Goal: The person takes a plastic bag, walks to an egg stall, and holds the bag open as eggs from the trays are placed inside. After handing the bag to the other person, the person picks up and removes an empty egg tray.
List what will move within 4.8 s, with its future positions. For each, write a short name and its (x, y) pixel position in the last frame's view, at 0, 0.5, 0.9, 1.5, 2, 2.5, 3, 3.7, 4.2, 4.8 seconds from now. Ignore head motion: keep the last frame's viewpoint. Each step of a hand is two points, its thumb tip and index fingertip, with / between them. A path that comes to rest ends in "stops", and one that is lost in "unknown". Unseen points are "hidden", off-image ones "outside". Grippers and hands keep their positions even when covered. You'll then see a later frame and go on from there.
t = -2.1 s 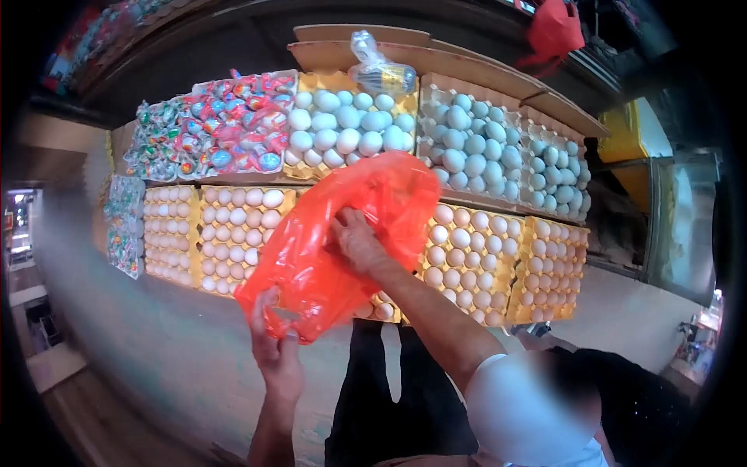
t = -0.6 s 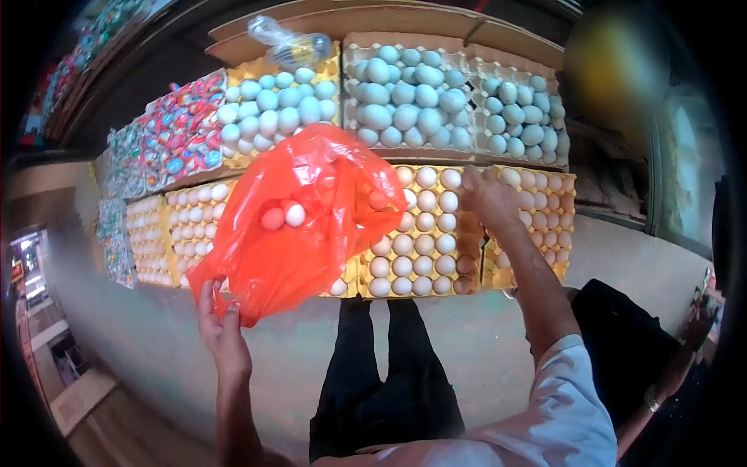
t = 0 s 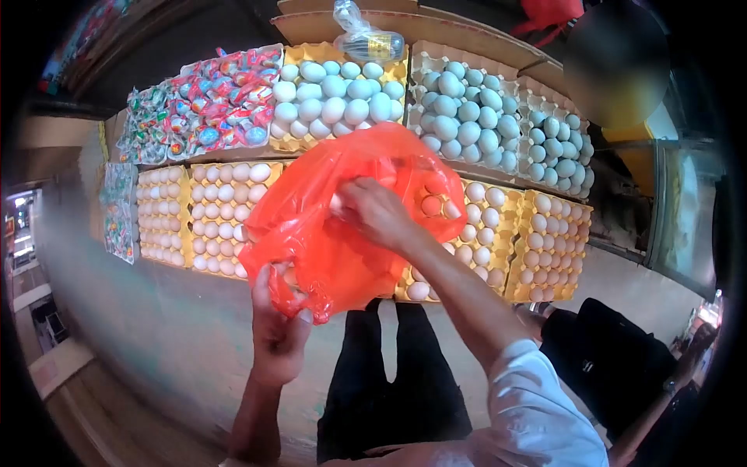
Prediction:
red plastic bag: (344, 222) (335, 224) (361, 222) (366, 224) (338, 227) (339, 223) (367, 223) (371, 224) (334, 225) (277, 230)
pale egg: (495, 197) (495, 197) (494, 198) (478, 192) (414, 217) (362, 225) (325, 231) stops
pale egg: (490, 217) (490, 217) (490, 217) (490, 217) (490, 217) (490, 217) (489, 217) (475, 213) (471, 216) hidden
left hand: (307, 313)/(272, 262) (264, 305)/(230, 266) (291, 301)/(257, 266) (284, 296)/(257, 265) (277, 301)/(249, 262) (264, 298)/(243, 263) (286, 296)/(265, 263) (293, 293)/(264, 261) (260, 297)/(231, 260) (249, 316)/(214, 277)
right hand: (338, 215)/(338, 192) (418, 222)/(417, 211) (492, 197)/(505, 187) (474, 195)/(490, 183) (410, 232)/(412, 206) (315, 245)/(310, 239) (489, 214)/(499, 212) (467, 216)/(485, 209) (472, 226)/(473, 208) (320, 234)/(320, 221)

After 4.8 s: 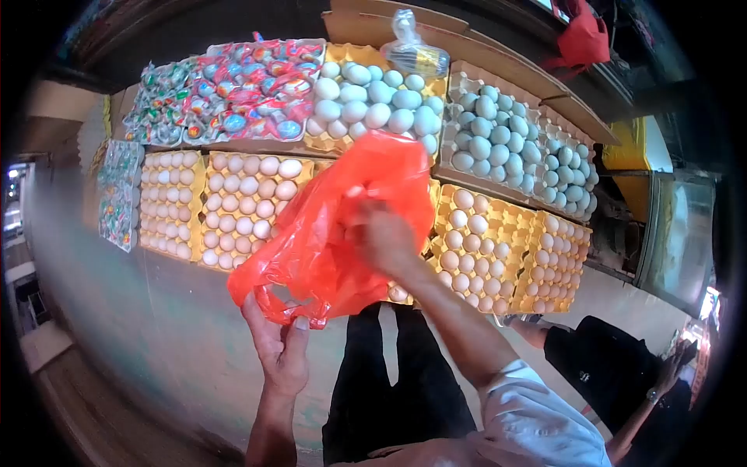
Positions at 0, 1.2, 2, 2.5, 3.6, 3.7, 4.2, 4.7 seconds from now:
red plastic bag: (338, 231) (374, 234) (391, 234) (395, 234) (379, 227) (372, 227) (374, 225) (381, 228)
left hand: (303, 321)/(259, 277) (288, 311)/(247, 278) (324, 306)/(278, 274) (329, 298)/(289, 265) (290, 298)/(265, 264) (289, 299)/(260, 266) (297, 303)/(271, 270) (320, 321)/(289, 279)
right hand: (363, 238)/(363, 225) (476, 228)/(483, 226) (477, 209)/(490, 203) (490, 214)/(496, 200) (461, 203)/(467, 195) (459, 202)/(466, 197) (478, 199)/(485, 190) (341, 228)/(342, 221)

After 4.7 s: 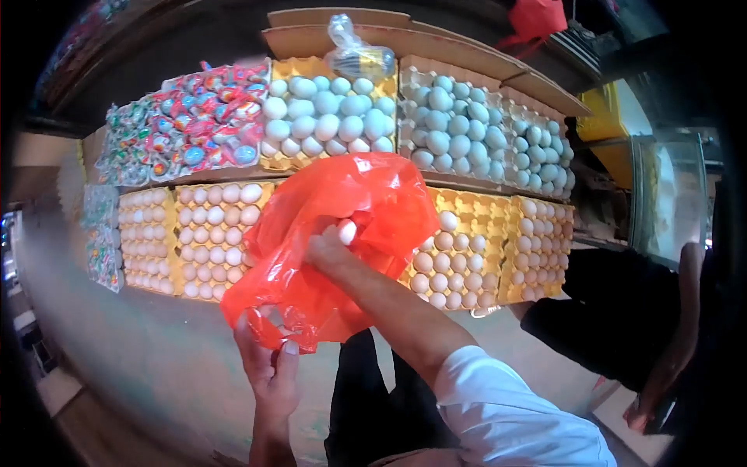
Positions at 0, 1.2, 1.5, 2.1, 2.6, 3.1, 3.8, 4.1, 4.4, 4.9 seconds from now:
red plastic bag: (333, 245) (353, 239) (350, 243) (309, 239) (312, 248) (332, 234) (360, 242) (355, 252) (327, 255) (334, 251)
pale egg: hidden (425, 219) (425, 219) (425, 219) (426, 218) (437, 221) (429, 234) (423, 242) hidden hidden
left hand: (285, 344)/(249, 307) (301, 315)/(254, 288) (292, 321)/(255, 293) (287, 344)/(237, 297) (254, 329)/(213, 296) (294, 319)/(248, 285) (321, 335)/(273, 297) (340, 357)/(290, 319) (312, 363)/(254, 318) (299, 347)/(238, 302)
right hand: (308, 245)/(308, 238) (464, 232)/(470, 232) (441, 228)/(449, 221) (293, 250)/(287, 237) (419, 220)/(427, 216) (462, 219)/(455, 210) (469, 251)/(471, 243) (438, 264)/(438, 236) (302, 239)/(294, 228) (439, 243)/(447, 233)

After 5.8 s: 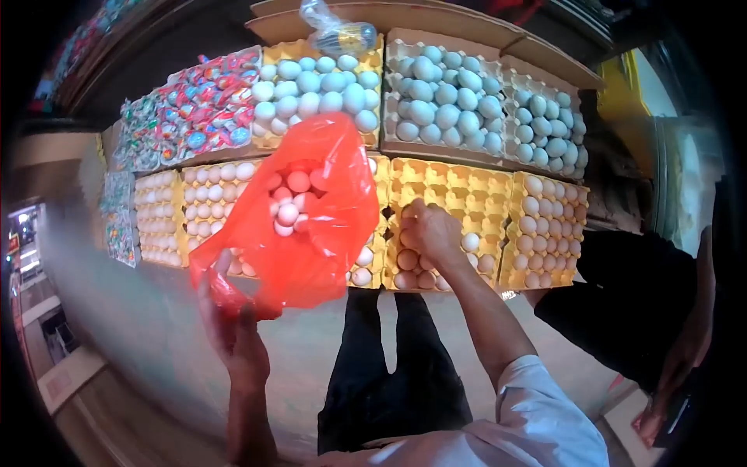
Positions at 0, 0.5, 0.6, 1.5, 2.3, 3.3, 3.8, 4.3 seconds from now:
red plastic bag: (295, 216) (258, 219) (253, 220) (301, 218) (326, 217) (286, 228) (275, 228) (295, 222)
pale egg: (411, 212) (407, 213) (338, 220) hidden hidden hidden hidden hidden
pale egg: (470, 242) (470, 242) (470, 242) (471, 242) (498, 243) (454, 239) hidden hidden
pale egg: hidden hidden hidden hidden hidden hidden (434, 276) (466, 267)
left hand: (244, 302)/(209, 266) (232, 309)/(203, 264) (236, 315)/(207, 265) (245, 310)/(209, 267) (273, 305)/(229, 266) (242, 317)/(213, 273) (240, 329)/(206, 277) (233, 310)/(203, 262)
right hand: (406, 226)/(416, 215) (387, 220)/(401, 199) (317, 236)/(318, 206) (467, 249)/(477, 238) (502, 244)/(497, 239) (446, 246)/(454, 238) (286, 234)/(283, 219) (466, 269)/(475, 257)

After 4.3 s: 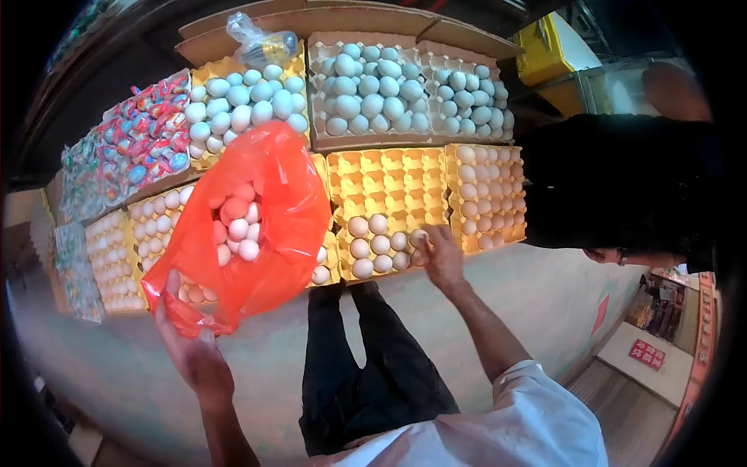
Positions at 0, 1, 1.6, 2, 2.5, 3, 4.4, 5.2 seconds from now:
red plastic bag: (247, 224) (281, 222) (256, 225) (218, 229) (238, 229) (275, 231) (273, 223) (206, 230)
pale egg: (418, 238) (440, 235) (409, 229) hidden hidden hidden hidden hidden
left hand: (206, 325)/(167, 283) (239, 310)/(190, 280) (222, 320)/(171, 281) (210, 346)/(177, 283) (199, 330)/(154, 275) (235, 324)/(184, 274) (231, 309)/(180, 264) (213, 359)/(180, 310)
right hand: (418, 243)/(425, 230) (423, 242)/(430, 236) (396, 237)/(395, 220) (222, 227)/(222, 210) (379, 246)/(380, 233) (437, 258)/(444, 253) (419, 269)/(426, 258) (220, 211)/(221, 201)

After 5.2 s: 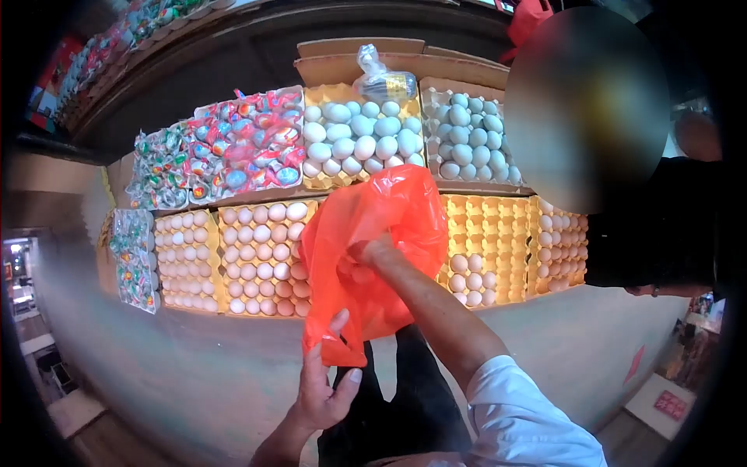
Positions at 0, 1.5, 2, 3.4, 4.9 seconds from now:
red plastic bag: (371, 251) (434, 261) (425, 257) (378, 254) (400, 252)
pale egg: hidden (503, 294) hidden (359, 252) hidden
left hand: (355, 372)/(330, 323) (411, 334)/(352, 287) (395, 327)/(340, 280) (340, 340)/(311, 281) (358, 325)/(312, 279)
right hand: (339, 233)/(340, 223) (503, 299)/(507, 290) (492, 288)/(495, 274) (371, 276)/(359, 261) (460, 269)/(467, 259)

